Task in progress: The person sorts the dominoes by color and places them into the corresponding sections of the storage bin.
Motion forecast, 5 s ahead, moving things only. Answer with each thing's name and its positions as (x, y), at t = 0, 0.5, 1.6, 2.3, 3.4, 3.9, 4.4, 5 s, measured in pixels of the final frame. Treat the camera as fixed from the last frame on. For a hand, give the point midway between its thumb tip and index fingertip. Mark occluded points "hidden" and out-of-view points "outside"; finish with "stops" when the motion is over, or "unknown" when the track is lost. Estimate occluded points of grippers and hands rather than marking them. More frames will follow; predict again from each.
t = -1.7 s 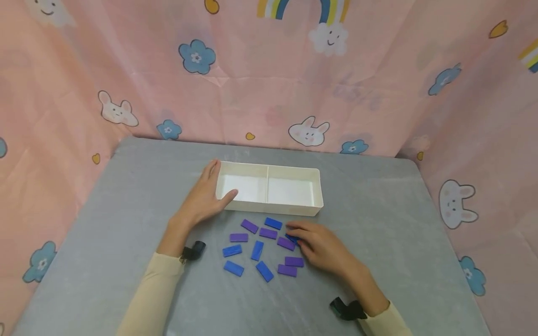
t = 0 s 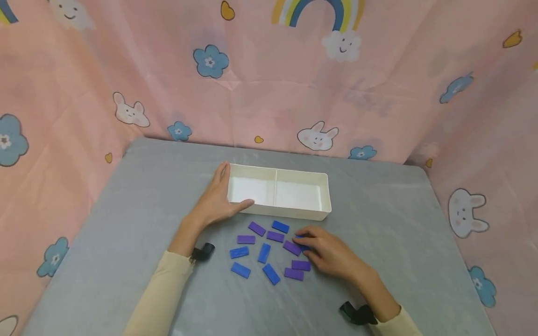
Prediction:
blue domino: (302, 245) (302, 245) (301, 245) (295, 235) (274, 197) (266, 190) (258, 197) (254, 199)
right hand: (306, 244) (306, 245) (304, 244) (299, 234) (278, 198) (271, 192) (265, 188) (268, 199)

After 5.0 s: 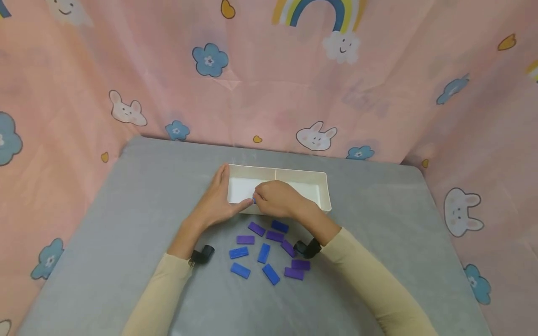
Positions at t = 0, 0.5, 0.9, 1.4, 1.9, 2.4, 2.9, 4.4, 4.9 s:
blue domino: (254, 199) (254, 193) (251, 191) (249, 188) (244, 187) (232, 184) hidden (231, 183) (231, 183)
right hand: (267, 199) (263, 200) (258, 197) (255, 193) (250, 191) (237, 186) (231, 183) (256, 212) (263, 236)

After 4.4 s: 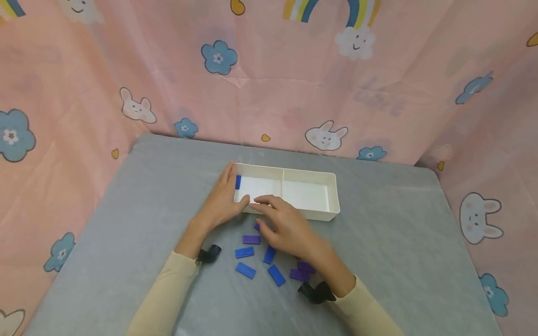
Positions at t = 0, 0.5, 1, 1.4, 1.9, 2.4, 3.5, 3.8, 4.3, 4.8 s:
blue domino: (269, 255) (269, 255) (269, 255) (268, 256) (269, 256) (269, 256) (266, 251) (264, 245) (262, 232) (264, 211)
right hand: (262, 213) (269, 237) (272, 254) (273, 254) (273, 253) (273, 254) (269, 250) (267, 243) (265, 231) (268, 210)

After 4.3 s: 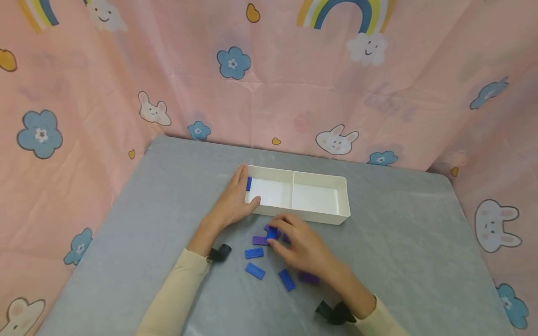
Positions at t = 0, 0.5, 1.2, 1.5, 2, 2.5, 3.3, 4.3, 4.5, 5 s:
blue domino: (272, 233) (275, 212) (273, 195) (274, 189) (273, 189) (270, 194) (271, 195) (260, 190) (259, 190) (255, 186)
right hand: (275, 233) (278, 212) (277, 196) (279, 192) (278, 190) (275, 189) (288, 202) (268, 195) (265, 195) (260, 197)

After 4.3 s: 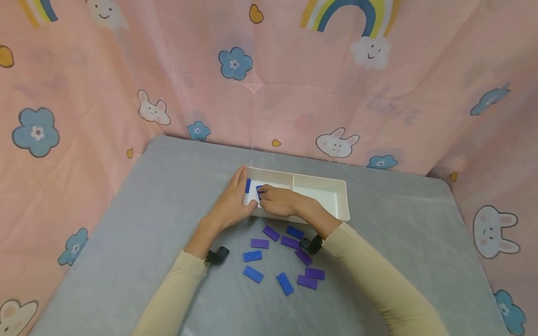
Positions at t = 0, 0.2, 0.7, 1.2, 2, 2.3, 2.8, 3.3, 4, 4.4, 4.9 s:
right hand: (267, 197) (264, 197) (259, 199) (254, 191) (264, 188) (268, 193) (279, 208) (283, 219) (293, 230) (297, 235) (302, 235)

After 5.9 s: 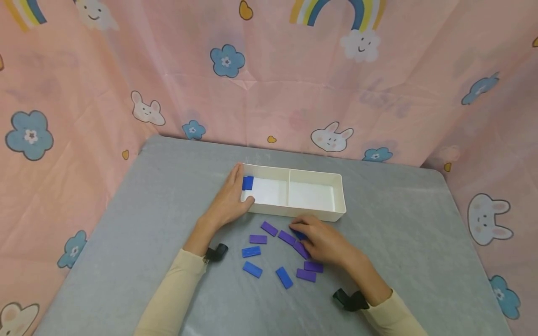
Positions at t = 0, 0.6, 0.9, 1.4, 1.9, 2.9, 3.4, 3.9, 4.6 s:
blue domino: (299, 233) (299, 233) (298, 232) (289, 228) (283, 221) (270, 194) (268, 194) (264, 197) (264, 193)
right hand: (303, 232) (302, 231) (301, 231) (292, 228) (286, 221) (275, 195) (271, 191) (272, 191) (264, 197)

